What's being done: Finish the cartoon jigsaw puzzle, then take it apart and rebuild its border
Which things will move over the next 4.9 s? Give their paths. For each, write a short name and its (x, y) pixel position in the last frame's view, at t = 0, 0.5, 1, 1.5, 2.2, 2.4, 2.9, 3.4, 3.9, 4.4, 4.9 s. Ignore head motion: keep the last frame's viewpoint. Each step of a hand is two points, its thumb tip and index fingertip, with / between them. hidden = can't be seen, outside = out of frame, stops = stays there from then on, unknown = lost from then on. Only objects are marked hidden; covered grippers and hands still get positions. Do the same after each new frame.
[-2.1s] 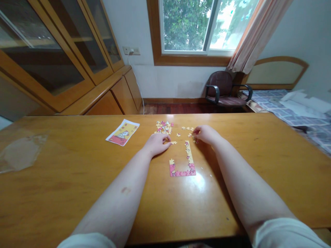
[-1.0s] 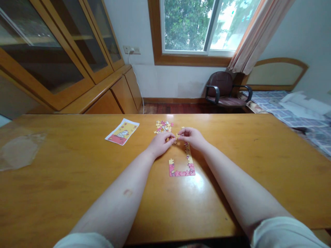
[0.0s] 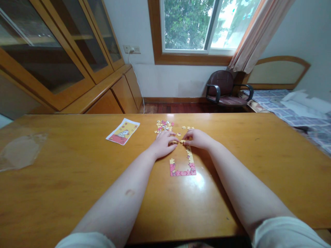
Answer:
yellow jigsaw edge piece: (188, 127) (188, 127) (188, 127) (188, 127) (188, 127) (188, 127) (188, 127) (188, 129) (192, 131) (190, 130) (183, 135)
left hand: (176, 145)/(178, 143) (177, 151)/(181, 145) (177, 150)/(181, 143) (177, 151)/(182, 143) (174, 143)/(177, 139) stops
right hand: (184, 144)/(183, 142) (187, 140)/(186, 139) (187, 140)/(186, 141) (186, 140)/(186, 141) (187, 138)/(187, 139) (197, 128)/(194, 128) (194, 130)/(189, 125) (193, 133)/(187, 131) (193, 132)/(192, 132) (192, 131)/(190, 131) (184, 137)/(184, 138)

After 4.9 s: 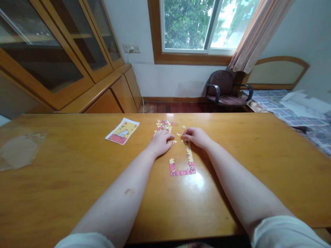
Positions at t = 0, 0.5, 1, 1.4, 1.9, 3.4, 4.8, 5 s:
yellow jigsaw edge piece: (183, 135) (178, 138) (175, 138) (179, 139) stops
right hand: (184, 137)/(183, 137) (180, 138)/(180, 137) (177, 140)/(175, 136) (181, 140)/(180, 138) (181, 142)/(180, 140) (185, 137)/(182, 137) (185, 134)/(183, 128) (192, 129)/(191, 127)

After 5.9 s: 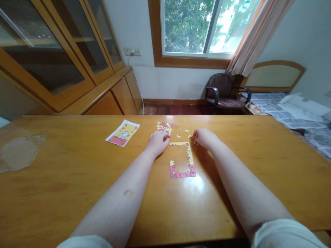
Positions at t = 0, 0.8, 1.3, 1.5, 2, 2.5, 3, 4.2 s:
yellow and white jigsaw piece: (179, 136) (180, 136) (183, 138) (182, 137) (177, 140) (174, 154) stops
right hand: (197, 142)/(194, 138) (183, 137)/(179, 138) (183, 139)/(183, 137) (183, 139)/(182, 136) (181, 140)/(179, 139) (188, 140)/(187, 140) (196, 143)/(197, 142) (176, 157)/(177, 156)

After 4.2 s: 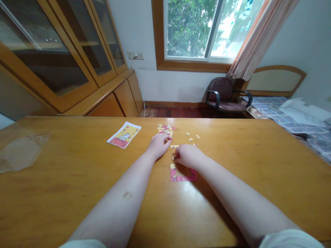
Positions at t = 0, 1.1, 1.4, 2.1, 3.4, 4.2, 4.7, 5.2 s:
yellow jigsaw edge piece: (194, 145) (182, 142) (179, 142) (175, 140) (172, 148) stops
left hand: (170, 141)/(172, 142) (171, 142)/(173, 141) (174, 146)/(176, 140) (174, 142)/(173, 139) (170, 144)/(172, 146) stops
right hand: (177, 160)/(177, 159) (185, 144)/(184, 144) (180, 143)/(180, 142) (179, 141)/(177, 141) (175, 149)/(175, 150) stops

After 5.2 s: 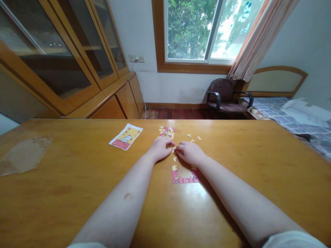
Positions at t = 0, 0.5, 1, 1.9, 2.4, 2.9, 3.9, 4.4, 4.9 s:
yellow and white jigsaw piece: (175, 159) (175, 159) (175, 159) (174, 152) stops
yellow jigsaw edge piece: (192, 141) (192, 141) (192, 141) (192, 141) (192, 141) (192, 139) (179, 142) (176, 144) (176, 150)
right hand: (177, 151)/(176, 152) (177, 151)/(176, 152) (179, 159)/(176, 159) (177, 155)/(176, 154) (176, 155)/(175, 155) (195, 138)/(192, 137) (180, 142)/(180, 142) (178, 145)/(177, 143) (179, 152)/(177, 150)

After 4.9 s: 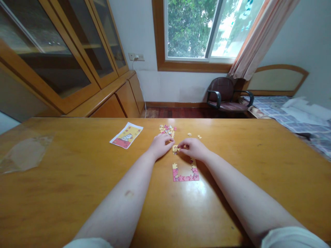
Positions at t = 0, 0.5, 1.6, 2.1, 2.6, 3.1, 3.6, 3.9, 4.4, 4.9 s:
yellow jigsaw edge piece: (176, 148) (175, 154) stops
yellow jigsaw piece: (189, 134) (189, 134) (189, 134) (189, 134) (189, 134) (189, 134) (191, 139) stops
right hand: (179, 150)/(177, 149) (178, 156)/(177, 155) (178, 156)/(176, 156) (176, 156)/(174, 157) (180, 147)/(179, 147) (193, 137)/(188, 136) (191, 139)/(191, 139) (194, 136)/(194, 138) (194, 143)/(193, 142) (194, 142)/(195, 142)

